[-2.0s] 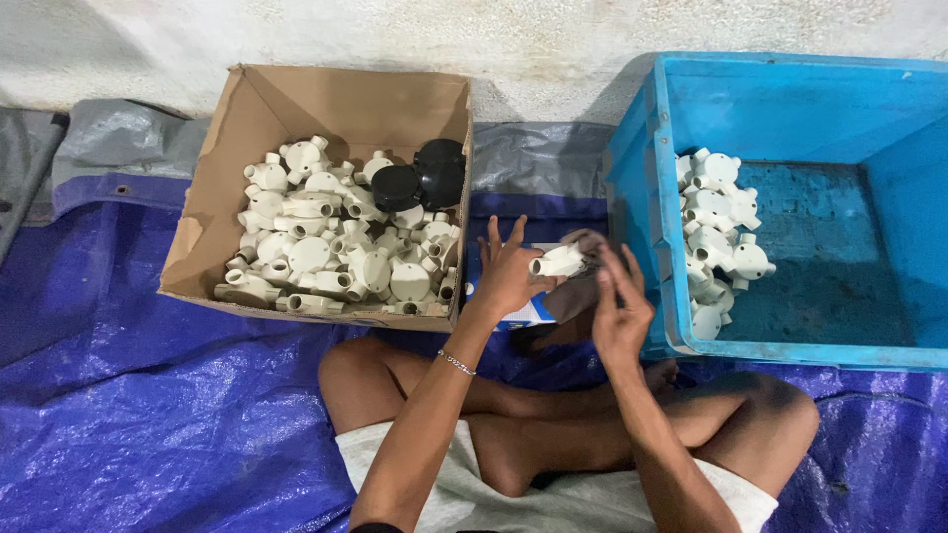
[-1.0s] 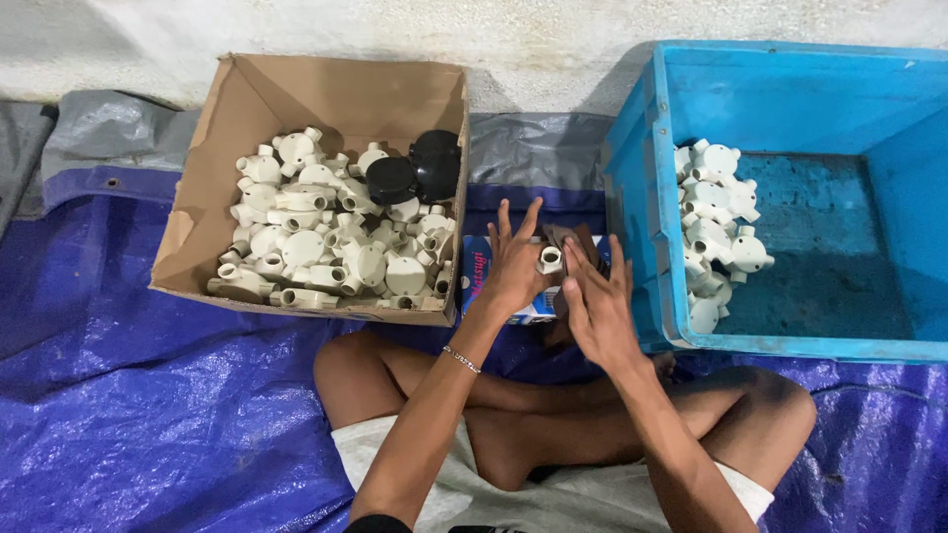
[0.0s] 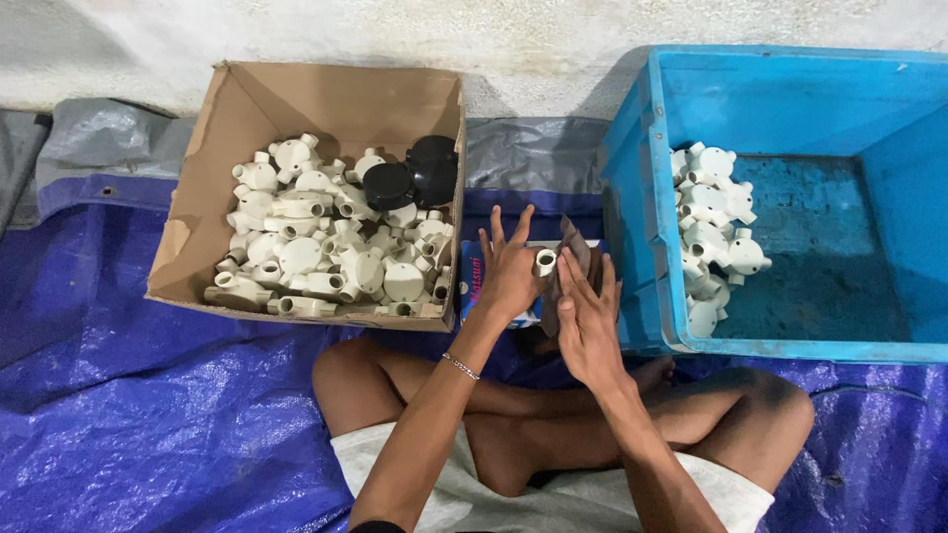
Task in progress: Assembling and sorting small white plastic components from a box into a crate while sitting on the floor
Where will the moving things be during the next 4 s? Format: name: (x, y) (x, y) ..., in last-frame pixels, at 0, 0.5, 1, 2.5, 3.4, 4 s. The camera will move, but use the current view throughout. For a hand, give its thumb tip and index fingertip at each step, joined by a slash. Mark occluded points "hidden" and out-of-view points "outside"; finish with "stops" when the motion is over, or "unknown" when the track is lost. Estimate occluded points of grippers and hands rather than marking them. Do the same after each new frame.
brown cloth: (569, 274) (561, 271) (566, 288) (552, 299) (549, 297) (565, 304)
left hand: (543, 279)/(545, 261) (542, 278)/(538, 256) (555, 293)/(548, 257) (547, 280)/(540, 257) (542, 275)/(535, 251) (565, 279)/(559, 257)
right hand: (566, 297)/(559, 259) (546, 277)/(548, 246) (578, 261)/(584, 241) (595, 247)/(553, 232) (575, 264)/(552, 233) (567, 275)/(592, 242)

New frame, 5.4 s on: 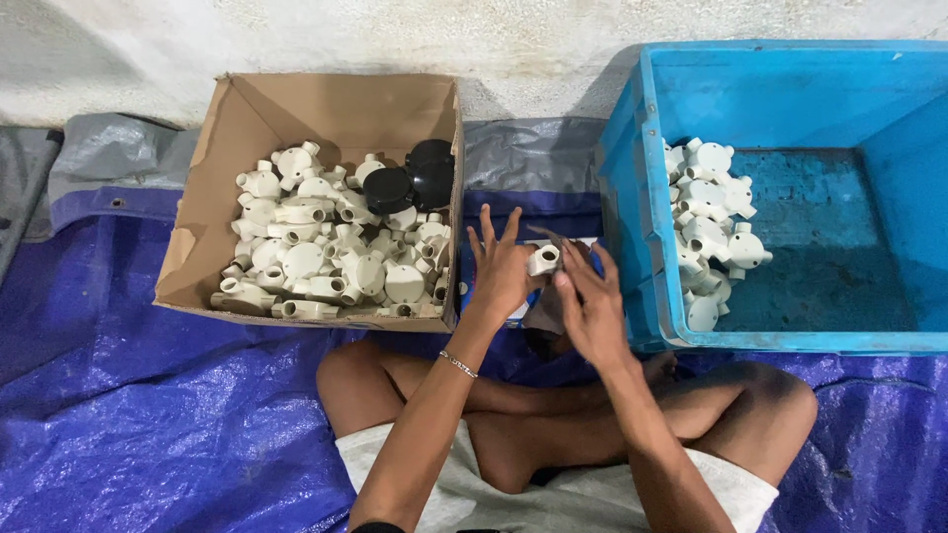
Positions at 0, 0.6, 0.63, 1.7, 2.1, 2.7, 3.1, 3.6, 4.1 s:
white plastic junction box: (544, 261) (538, 261) (537, 264) (542, 264) (541, 282) (546, 283) (542, 286) (557, 268) (547, 261)
brown cloth: (551, 301) (545, 300) (543, 301) (559, 303) (558, 307) (567, 301) (565, 303) (584, 285) (570, 289)
left hand: (546, 284)/(538, 255) (542, 277)/(535, 257) (543, 278)/(536, 258) (550, 278)/(527, 252) (542, 301)/(535, 262) (549, 315)/(530, 264) (548, 311)/(538, 264) (569, 283)/(546, 270) (555, 272)/(535, 261)
right hand: (558, 275)/(558, 250) (550, 289)/(554, 251) (551, 290)/(556, 251) (572, 270)/(568, 240) (544, 279)/(539, 263) (568, 271)/(577, 258) (553, 269)/(562, 253) (576, 255)/(595, 260) (571, 240)/(581, 233)

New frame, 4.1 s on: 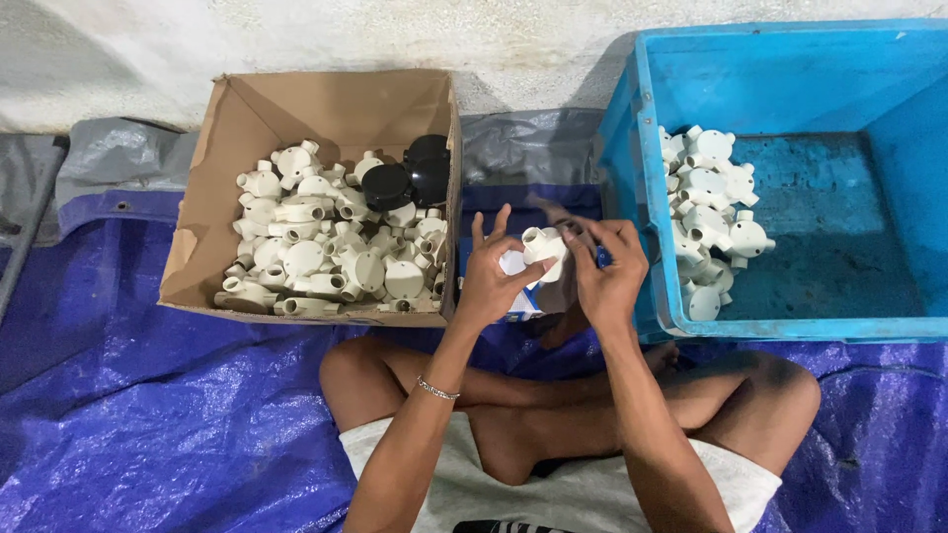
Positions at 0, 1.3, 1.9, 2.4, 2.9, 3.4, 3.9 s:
white plastic junction box: (544, 255) (532, 246) (527, 238) (530, 227) (528, 233) (533, 244) (545, 242)
brown cloth: (566, 281) (556, 253) (558, 248) (562, 237) (558, 249) (557, 251) (575, 273)
left hand: (551, 265)/(532, 255) (545, 251)/(535, 245) (537, 247)/(532, 248) (548, 247)/(536, 230) (542, 249)/(538, 239) (547, 251)/(545, 249) (543, 253)/(524, 235)
right hand: (565, 233)/(575, 225) (553, 241)/(562, 203) (558, 253)/(556, 220) (560, 281)/(559, 221) (574, 272)/(566, 219) (563, 261)/(562, 214) (609, 223)/(609, 192)

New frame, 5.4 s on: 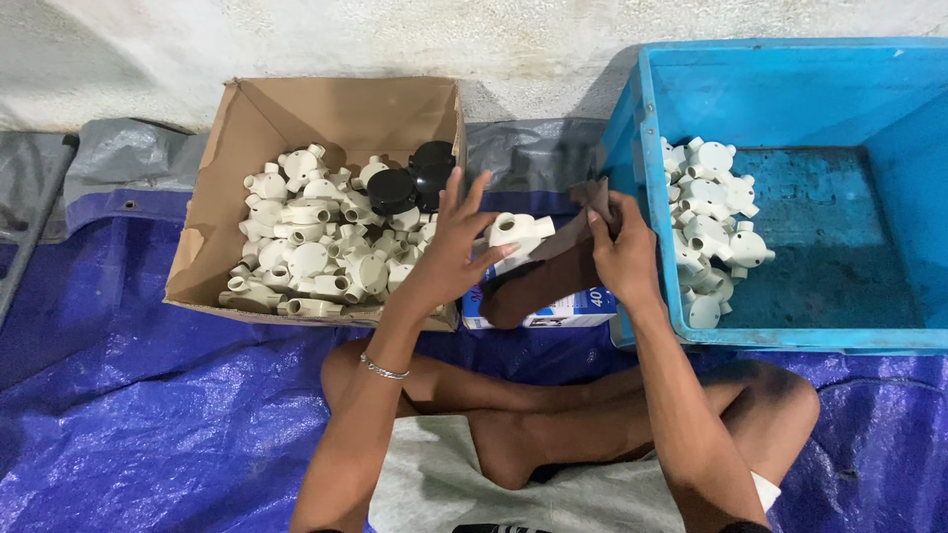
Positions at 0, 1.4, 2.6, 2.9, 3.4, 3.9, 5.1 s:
white plastic junction box: (517, 235) (747, 195) (713, 285) (713, 296) (697, 299) hidden hidden
left hand: (517, 249)/(509, 224) (710, 198)/(736, 168) (686, 277)/(719, 254) (696, 295)/(685, 288) (709, 245)/(711, 241) (544, 205)/(548, 194) (291, 197)/(292, 185)
right hand: (596, 212)/(600, 197) (732, 234)/(783, 157) (705, 296)/(706, 268) (694, 310)/(701, 272) (710, 254)/(712, 241) (553, 211)/(565, 198) (314, 178)/(320, 176)

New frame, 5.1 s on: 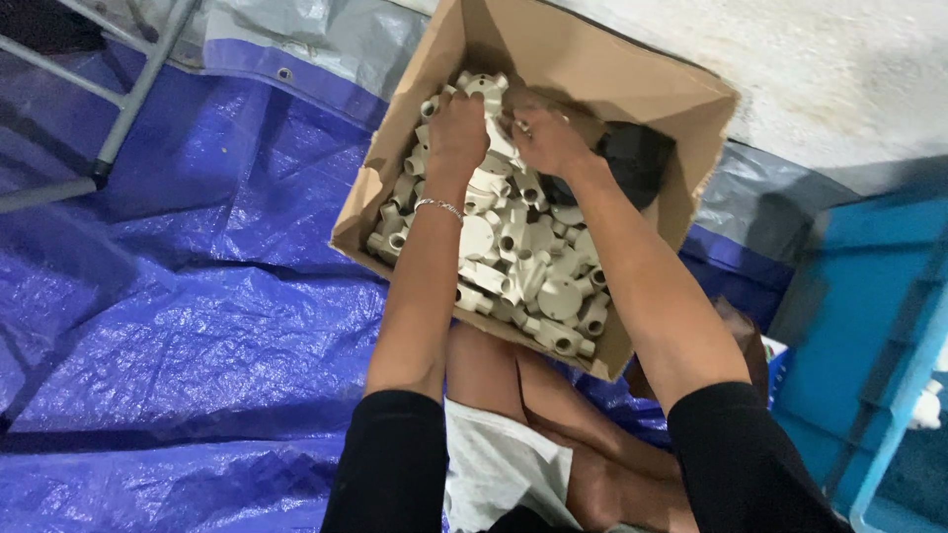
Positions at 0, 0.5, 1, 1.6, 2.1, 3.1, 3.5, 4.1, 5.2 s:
brown cloth: (733, 341) (733, 341) (733, 341) (733, 341) (733, 341) (733, 341) (733, 341) (733, 341) (777, 388)
white plastic junction box: hidden hidden hidden hidden hidden (611, 250) (617, 262) (721, 314) (696, 334)
left hand: (470, 124)/(475, 109) (487, 96)/(479, 88) (487, 113)/(481, 118) (501, 134)/(486, 129) (569, 163)/(541, 165) (602, 252)/(580, 232) (594, 295)/(573, 243) (677, 321)/(704, 259) (672, 360)/(690, 305)
right hand: (513, 125)/(514, 116) (507, 107)/(520, 94) (497, 117)/(519, 114) (504, 151)/(528, 149) (543, 203)/(566, 187) (623, 298)/(607, 239) (625, 328)/(628, 235) (713, 389)/(740, 291) (836, 391)/(848, 375)

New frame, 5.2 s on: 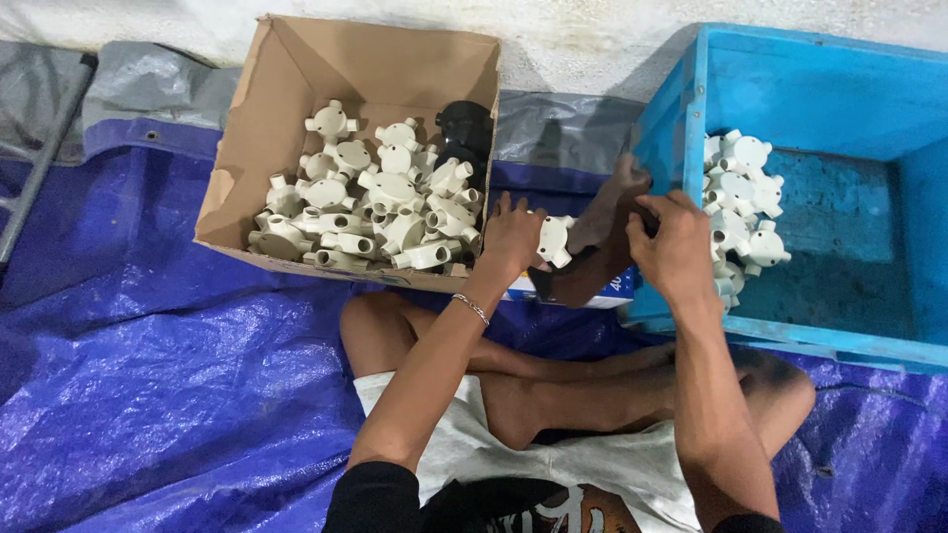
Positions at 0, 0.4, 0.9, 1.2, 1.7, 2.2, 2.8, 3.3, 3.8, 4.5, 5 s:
brown cloth: (600, 237) (565, 249) (556, 218) (568, 214) (568, 239) (581, 226) (573, 231) (591, 238) (581, 224) (573, 219) (574, 218)
white plastic junction box: (552, 240) (542, 253) (545, 256) (554, 251) (549, 246) (557, 248) (553, 245) (561, 247) (564, 253) stops
left hand: (543, 270)/(539, 218) (546, 272)/(538, 228) (549, 277)/(549, 217) (556, 278)/(556, 219) (553, 273)/(549, 224) (560, 277)/(556, 223) (563, 276)/(557, 222) (562, 280)/(560, 222) (562, 284)/(565, 233) (560, 272)/(557, 217) (559, 275)/(560, 218)
right hand: (636, 217)/(639, 201) (577, 246)/(567, 232) (549, 250)/(550, 246) (555, 237)/(562, 235) (555, 267)/(568, 255) (560, 234)/(572, 231) (569, 255)/(578, 248) (580, 246)/(591, 240) (572, 241)/(580, 234) (563, 248)/(565, 241) (572, 240)/(574, 231)

